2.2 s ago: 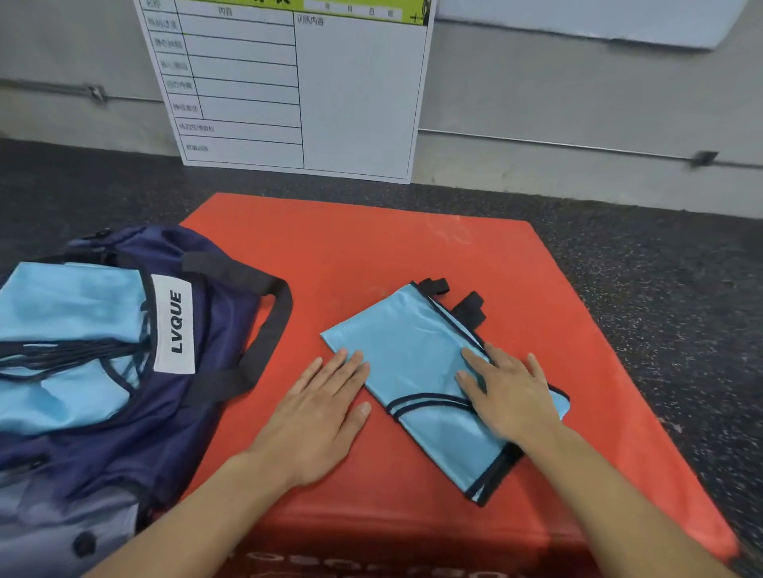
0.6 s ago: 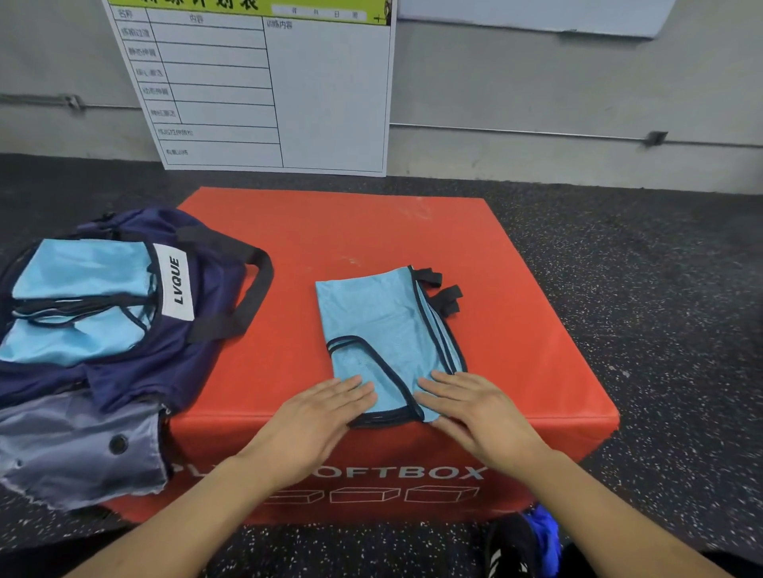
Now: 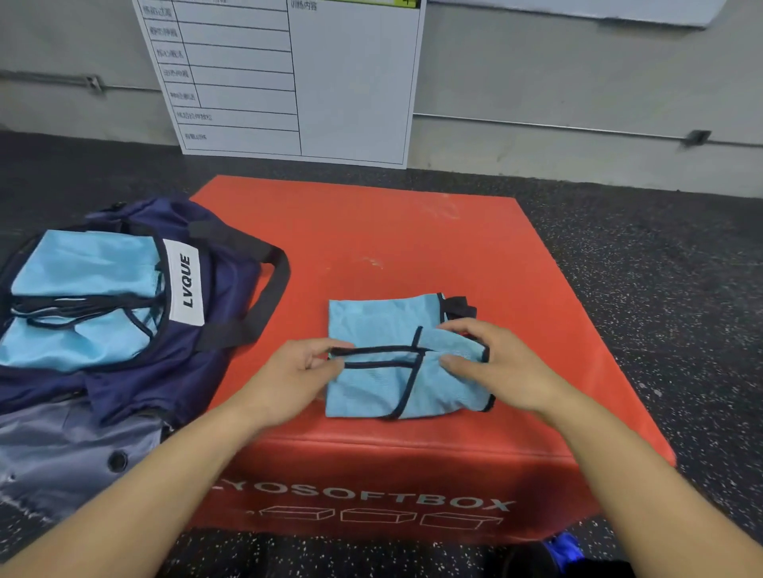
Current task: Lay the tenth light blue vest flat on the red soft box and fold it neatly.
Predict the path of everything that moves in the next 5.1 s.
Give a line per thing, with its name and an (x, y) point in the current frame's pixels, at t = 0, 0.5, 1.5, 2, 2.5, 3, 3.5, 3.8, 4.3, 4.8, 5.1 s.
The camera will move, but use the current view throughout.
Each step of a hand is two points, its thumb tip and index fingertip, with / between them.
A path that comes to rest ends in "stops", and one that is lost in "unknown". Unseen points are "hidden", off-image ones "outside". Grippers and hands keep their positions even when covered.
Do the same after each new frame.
light blue vest with black trim: (403, 360) (401, 358) (397, 340) (391, 343) (396, 340) (389, 337) (395, 333) (395, 330) (388, 331) (407, 340) (418, 340)
left hand: (347, 361)/(359, 353) (355, 369)/(373, 372) (335, 336)/(346, 304) (358, 343)/(359, 314) (356, 344)/(355, 312) (350, 348)/(346, 314) (321, 341)/(317, 315) (308, 340)/(305, 314) (329, 374)/(343, 331) (358, 405)/(372, 385) (382, 410)/(396, 390)
right hand: (441, 362)/(434, 335) (457, 374)/(442, 346) (441, 315)/(434, 282) (406, 320)/(399, 301) (433, 318)/(406, 302) (384, 317)/(391, 292) (339, 327)/(345, 296) (316, 334)/(319, 307) (337, 405)/(322, 383) (407, 409)/(383, 388) (445, 414)/(416, 395)

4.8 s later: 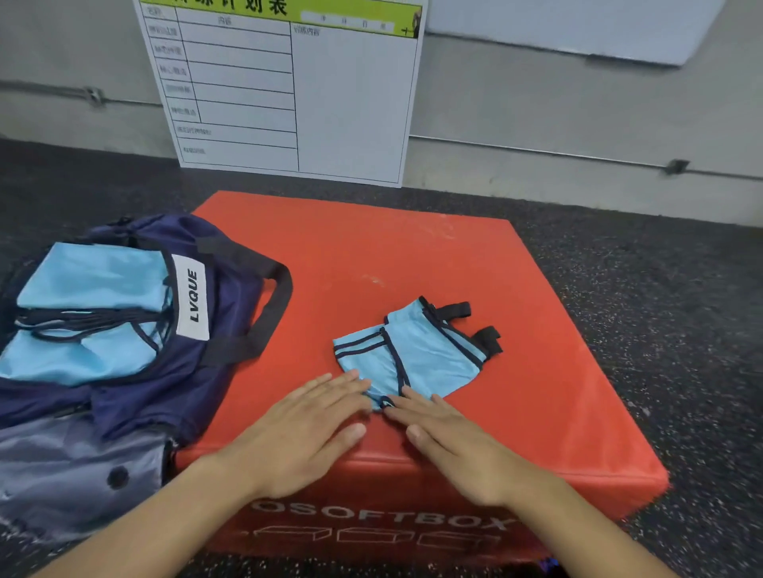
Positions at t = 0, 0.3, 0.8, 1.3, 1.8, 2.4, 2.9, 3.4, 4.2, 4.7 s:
light blue vest with black trim: (411, 358) (423, 358) (429, 364) (425, 371) (405, 384) (403, 362) (398, 362) (396, 355) (192, 349) (87, 296)
left hand: (364, 422)/(376, 402) (387, 427)/(400, 407) (412, 431)/(420, 413) (391, 425)/(406, 413) (371, 440)/(392, 417) (373, 367)/(376, 343) (374, 361)/(383, 352) (362, 357)/(379, 340) (149, 372)/(172, 320) (37, 318)/(70, 285)
right hand: (411, 426)/(387, 405) (450, 432)/(420, 412) (438, 440)/(418, 409) (458, 430)/(441, 421) (460, 420)/(443, 408) (440, 363)/(426, 341) (427, 367)/(414, 353) (435, 365)/(424, 334) (270, 370)/(250, 316) (144, 312)/(137, 271)

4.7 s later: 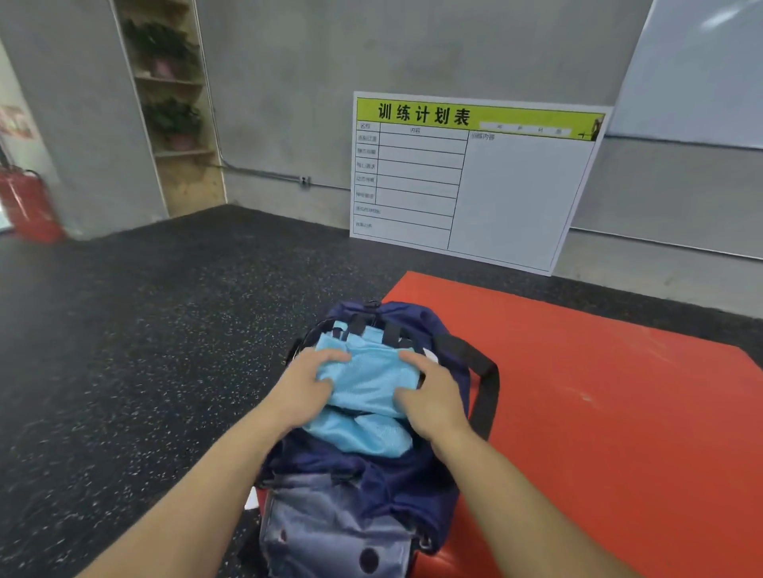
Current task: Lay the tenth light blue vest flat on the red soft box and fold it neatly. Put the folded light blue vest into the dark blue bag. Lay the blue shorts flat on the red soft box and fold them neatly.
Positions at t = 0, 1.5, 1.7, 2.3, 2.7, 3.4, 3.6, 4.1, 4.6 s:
light blue vest with black trim: (367, 374) (353, 394) (353, 394) hidden hidden hidden hidden hidden hidden
left hand: (325, 382)/(351, 360) (420, 445)/(407, 388) (547, 486)/(520, 408) outside outside outside outside outside outside
right hand: (401, 396)/(396, 356) (445, 440)/(452, 386) (566, 494)/(568, 426) outside outside outside outside outside outside

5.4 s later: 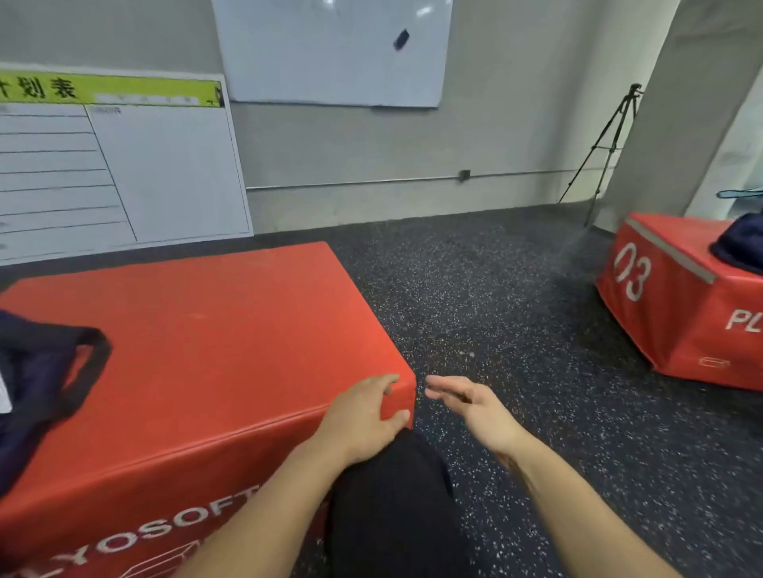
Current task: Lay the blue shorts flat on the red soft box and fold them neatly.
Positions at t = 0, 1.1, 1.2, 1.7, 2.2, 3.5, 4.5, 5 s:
royal blue shorts: hidden (430, 486) (429, 478) (452, 420) (406, 297) (124, 260) (162, 256) (164, 278)
left hand: (408, 409)/(400, 370) (419, 457)/(420, 443) (417, 454)/(419, 440) (437, 405)/(437, 381) (392, 281)/(388, 255) outside/(12, 135) (58, 50)/(54, 85) (21, 134)/(61, 144)
right hand: (448, 400)/(428, 385) (412, 529)/(405, 518) (424, 521)/(416, 508) (470, 422)/(453, 400) (416, 265)/(410, 246) (143, 14)/outside (212, 150)/(170, 147) (230, 160)/(186, 173)

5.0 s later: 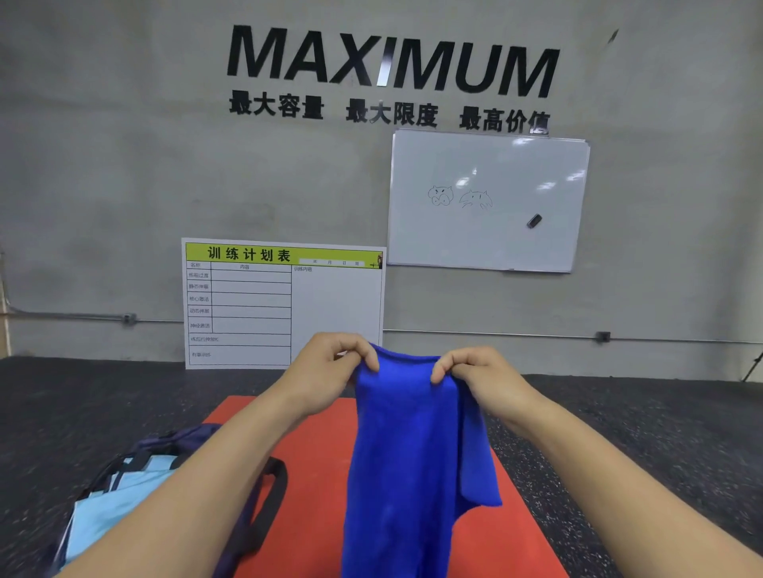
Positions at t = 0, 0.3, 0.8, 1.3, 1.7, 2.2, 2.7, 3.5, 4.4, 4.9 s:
royal blue shorts: (409, 471) (402, 470) (379, 468) (388, 480) (375, 488) (389, 494) (393, 467) (389, 354) (392, 540) outside
left hand: (350, 357)/(375, 368) (333, 356)/(371, 348) (315, 338)/(339, 330) (287, 343)/(310, 337) (277, 349)/(305, 341) (275, 354)/(307, 351) (288, 332)/(312, 326) (315, 264)/(331, 254) (295, 493)/(314, 488) (305, 519)/(322, 517)
right hand: (459, 373)/(434, 386) (445, 403)/(432, 417) (457, 428)/(460, 415) (484, 404)/(481, 394) (475, 391)/(463, 374) (496, 378)/(507, 372) (514, 354)/(496, 349) (480, 262)/(462, 262) (507, 509)/(482, 509) (495, 550)/(478, 540)

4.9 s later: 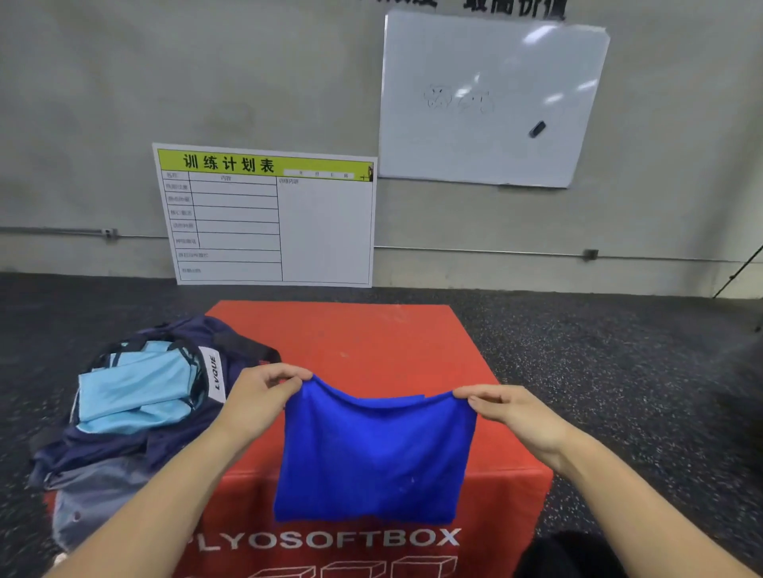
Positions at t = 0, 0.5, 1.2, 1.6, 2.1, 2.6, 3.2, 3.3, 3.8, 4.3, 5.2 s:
royal blue shorts: (373, 455) (366, 452) (360, 449) (361, 419) (360, 408) (360, 413) (360, 409) (360, 404) (361, 392) (368, 395) (367, 411)
left hand: (296, 380)/(311, 378) (300, 403)/(313, 394) (339, 409)/(333, 390) (339, 381)/(332, 364) (345, 432)/(345, 409) (295, 462)/(306, 432) (290, 441)/(297, 440) (292, 426)/(295, 427) (292, 385)/(300, 379) (327, 377)/(327, 366) (336, 404)/(334, 400)
right hand: (469, 402)/(454, 395) (442, 419)/(432, 407) (377, 415)/(381, 399) (377, 387)/(382, 373) (359, 426)/(359, 406) (419, 455)/(410, 430) (439, 428)/(436, 425) (442, 427)/(435, 427) (425, 385)/(419, 368) (403, 375)/(398, 356) (387, 416)/(400, 398)

